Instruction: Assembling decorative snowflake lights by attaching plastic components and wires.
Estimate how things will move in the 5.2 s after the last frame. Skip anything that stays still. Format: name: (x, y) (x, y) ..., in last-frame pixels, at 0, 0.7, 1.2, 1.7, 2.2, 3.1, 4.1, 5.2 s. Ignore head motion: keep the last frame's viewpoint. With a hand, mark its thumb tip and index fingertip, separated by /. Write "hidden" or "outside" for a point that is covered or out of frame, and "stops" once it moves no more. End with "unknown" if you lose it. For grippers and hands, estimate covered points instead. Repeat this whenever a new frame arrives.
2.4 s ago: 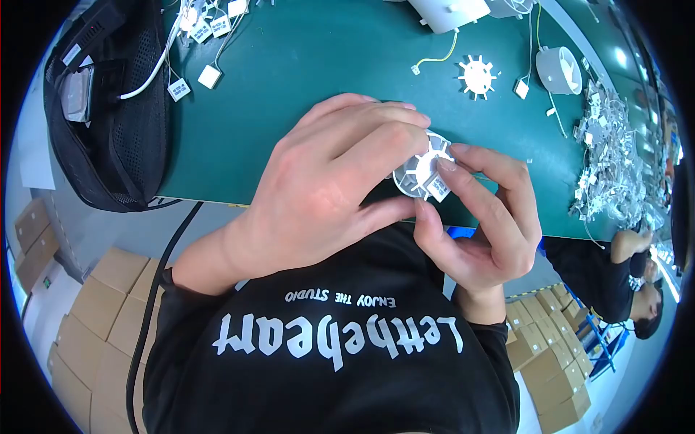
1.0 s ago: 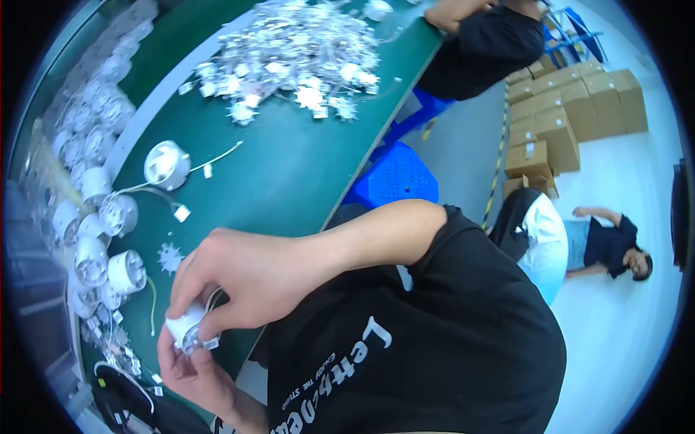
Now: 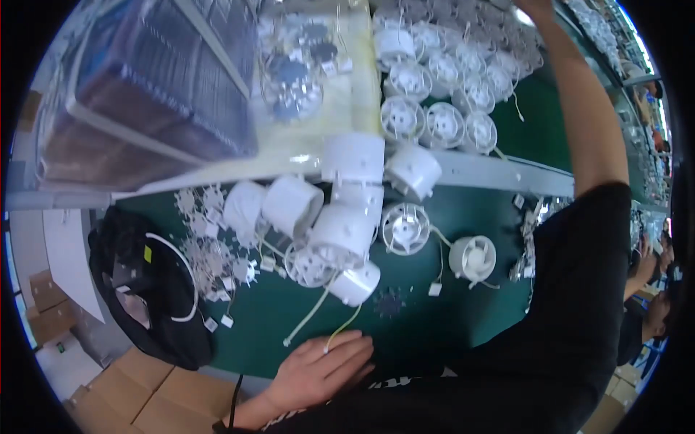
white round plastic housing: (472, 258) (479, 324) (384, 358) (382, 355) (370, 351) (374, 351) (376, 357) hidden
snowflake-shaped plate with wire: hidden hidden hidden hidden hidden (546, 222) (540, 260) (402, 359)
left hand: (362, 366)/(370, 351) (388, 384)/(384, 348) (386, 370)/(405, 327) (381, 362)/(396, 340) (371, 360)/(394, 350) (373, 361)/(396, 351) (386, 371)/(405, 357) (385, 409)/(411, 350)
right hand: outside (458, 331)/(490, 305) (413, 364)/(424, 367) (417, 335)/(417, 333) (550, 255)/(551, 243) (555, 226)/(558, 217) (539, 256)/(551, 253) (471, 329)/(482, 336)

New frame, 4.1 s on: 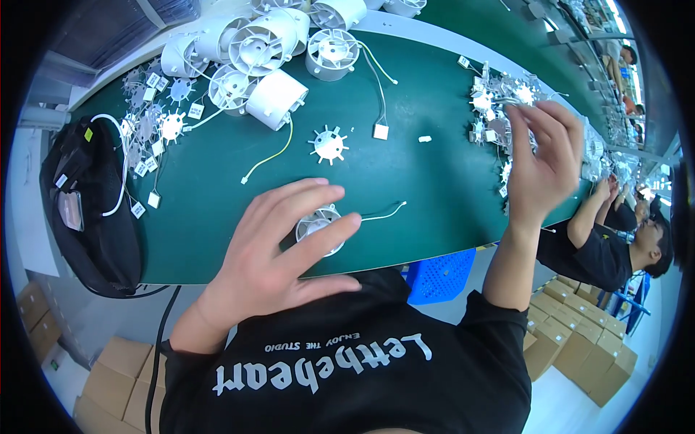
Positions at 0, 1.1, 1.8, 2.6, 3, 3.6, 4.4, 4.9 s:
white round plastic housing: (320, 230) hidden (309, 252) (334, 225) (333, 224) (331, 219) (331, 221) (366, 220)
snowflake-shaped plate with wire: (503, 114) (345, 200) (390, 218) (341, 222) (338, 222) (335, 215) (332, 221) (369, 244)
left hand: (339, 257)/(355, 220) (319, 252)/(350, 167) (368, 264)/(365, 187) (336, 249)/(324, 211) (332, 248)/(328, 208) (338, 239)/(323, 205) (337, 243)/(323, 207) (383, 262)/(362, 193)
right hand: (501, 112)/(513, 103) (436, 179)/(450, 172) (387, 245)/(401, 225) (351, 243)/(352, 217) (352, 249)/(345, 225) (347, 242)/(341, 224) (373, 234)/(372, 214) (388, 250)/(384, 195)

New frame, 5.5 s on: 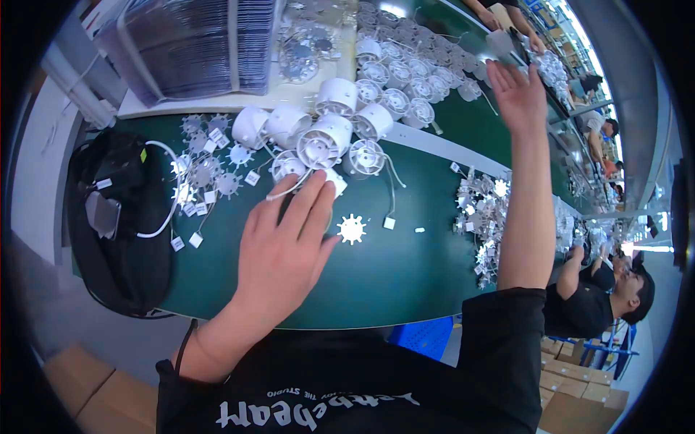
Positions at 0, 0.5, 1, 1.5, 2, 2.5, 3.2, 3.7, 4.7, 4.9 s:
white round plastic housing: (329, 184) (318, 203) (348, 274) (344, 285) (339, 280) (338, 282) (354, 291) (354, 291) (348, 275) (349, 276)
snowflake-shaped plate with wire: hidden hidden hidden hidden hidden hidden (402, 297) (395, 322) (356, 276) (357, 276)
left hand: (325, 240)/(329, 193) (319, 225)/(329, 194) (344, 289)/(342, 252) (337, 302)/(345, 262) (339, 299)/(341, 258) (338, 299)/(341, 261) (397, 321)/(406, 255) (391, 314)/(400, 297) (348, 294)/(352, 255) (350, 295)/(351, 263)
right hand: (522, 63)/(505, 60) (367, 243)/(362, 211) (359, 301)/(369, 284) (360, 296)/(360, 288) (387, 289)/(387, 275) (494, 180)/(494, 170) (471, 270)/(451, 276) (433, 333)/(435, 325) (351, 304)/(368, 271) (349, 303)/(367, 272)

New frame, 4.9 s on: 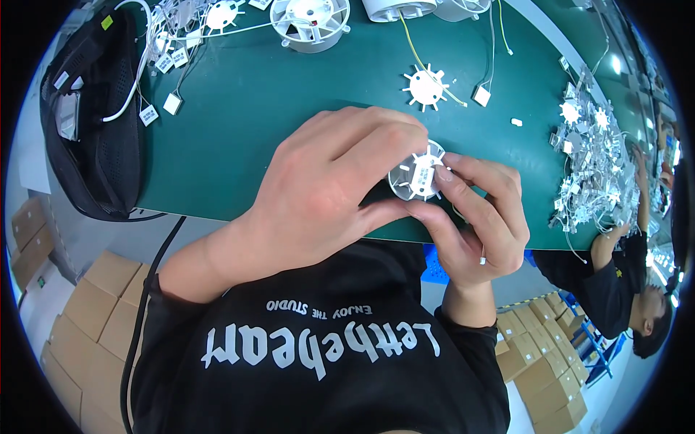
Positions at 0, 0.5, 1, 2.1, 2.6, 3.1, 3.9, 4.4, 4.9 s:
white round plastic housing: (417, 170) (416, 178) (443, 188) (575, 1) hidden hidden hidden hidden hidden
white round plastic housing: hidden hidden hidden hidden (588, 31) (418, 175) (406, 198) (397, 194) (399, 189)
snowflake-shaped plate with wire: (422, 170) (418, 176) (427, 187) hidden hidden hidden hidden hidden hidden
left hand: (404, 195)/(420, 148) (403, 199)/(409, 155) (412, 217)/(430, 182) (411, 204)/(430, 181) (399, 202)/(420, 163) (409, 208)/(451, 140) (392, 217)/(442, 172) (385, 211)/(436, 183) (387, 208)/(435, 179)
right hand: (401, 209)/(439, 168) (435, 206)/(447, 190) (443, 206)/(463, 155) outside (587, 65)/(606, 24) (443, 200)/(453, 179) (445, 186)/(449, 181) (577, 116)/(588, 104) (601, 68)/(600, 61)

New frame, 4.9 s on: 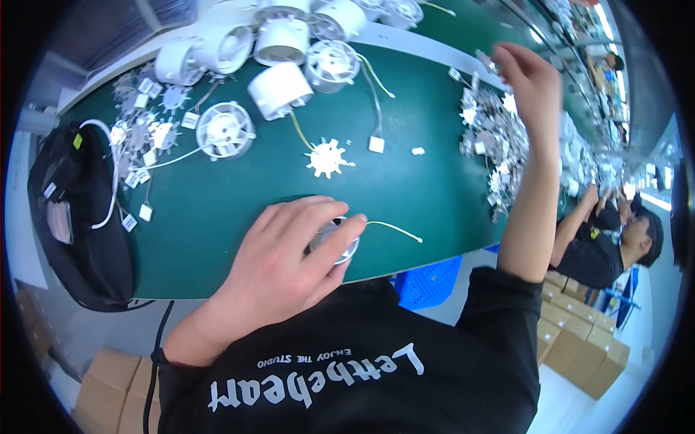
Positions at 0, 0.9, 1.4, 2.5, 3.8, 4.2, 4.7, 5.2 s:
white round plastic housing: (333, 240) (340, 223) (342, 220) (342, 222) outside hidden hidden hidden
white round plastic housing: (340, 20) (340, 20) (340, 20) (340, 20) (340, 20) (339, 20) (358, 219) (339, 224)
snowflake-shaped plate with wire: (489, 65) (363, 244) (348, 214) (346, 221) hidden hidden hidden hidden
left hand: (332, 258)/(357, 223) (348, 265)/(350, 202) (342, 244)/(336, 193) (342, 245)/(335, 210) (329, 217)/(324, 175) (329, 218)/(329, 190) (366, 246)/(357, 193) (341, 249)/(366, 213)
right hand: (493, 55)/(492, 48) (364, 280)/(375, 260) (353, 246)/(362, 209) (350, 255)/(345, 229) outside (366, 44)/(331, 0) (351, 234)/(378, 187) (393, 211)/(397, 212)

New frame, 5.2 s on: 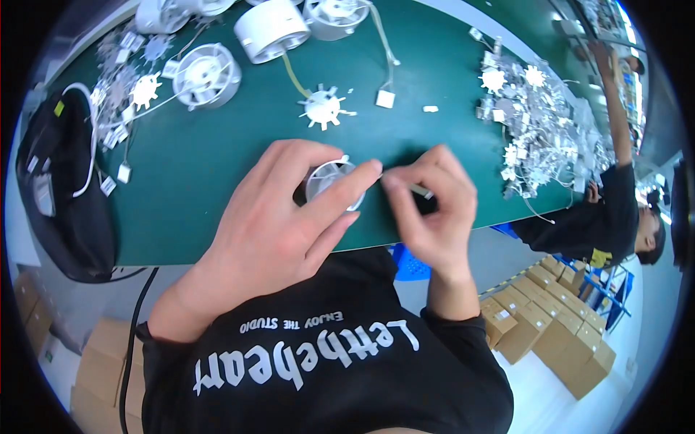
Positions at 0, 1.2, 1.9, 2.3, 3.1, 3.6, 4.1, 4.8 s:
white round plastic housing: (335, 187) (321, 201) (344, 174) (345, 181) (383, 159) hidden hidden hidden
white round plastic housing: (206, 76) (206, 76) (206, 76) (206, 76) (206, 76) (212, 75) (292, 160) (298, 196)
snowflake-shaped plate with wire: hidden (379, 170) (347, 171) (347, 181) (401, 176) hidden hidden hidden
left hand: (335, 215)/(366, 175) (385, 213)/(388, 140) (341, 210)/(336, 146) (340, 206)/(333, 164) (389, 222)/(372, 138) (253, 137)/(228, 77) (313, 189)/(293, 138) (305, 216)/(306, 168)
right hand: (398, 176)/(402, 177) (375, 183)/(397, 136) (344, 218)/(361, 157) (339, 230)/(353, 180) (419, 184)/(419, 127) unknown

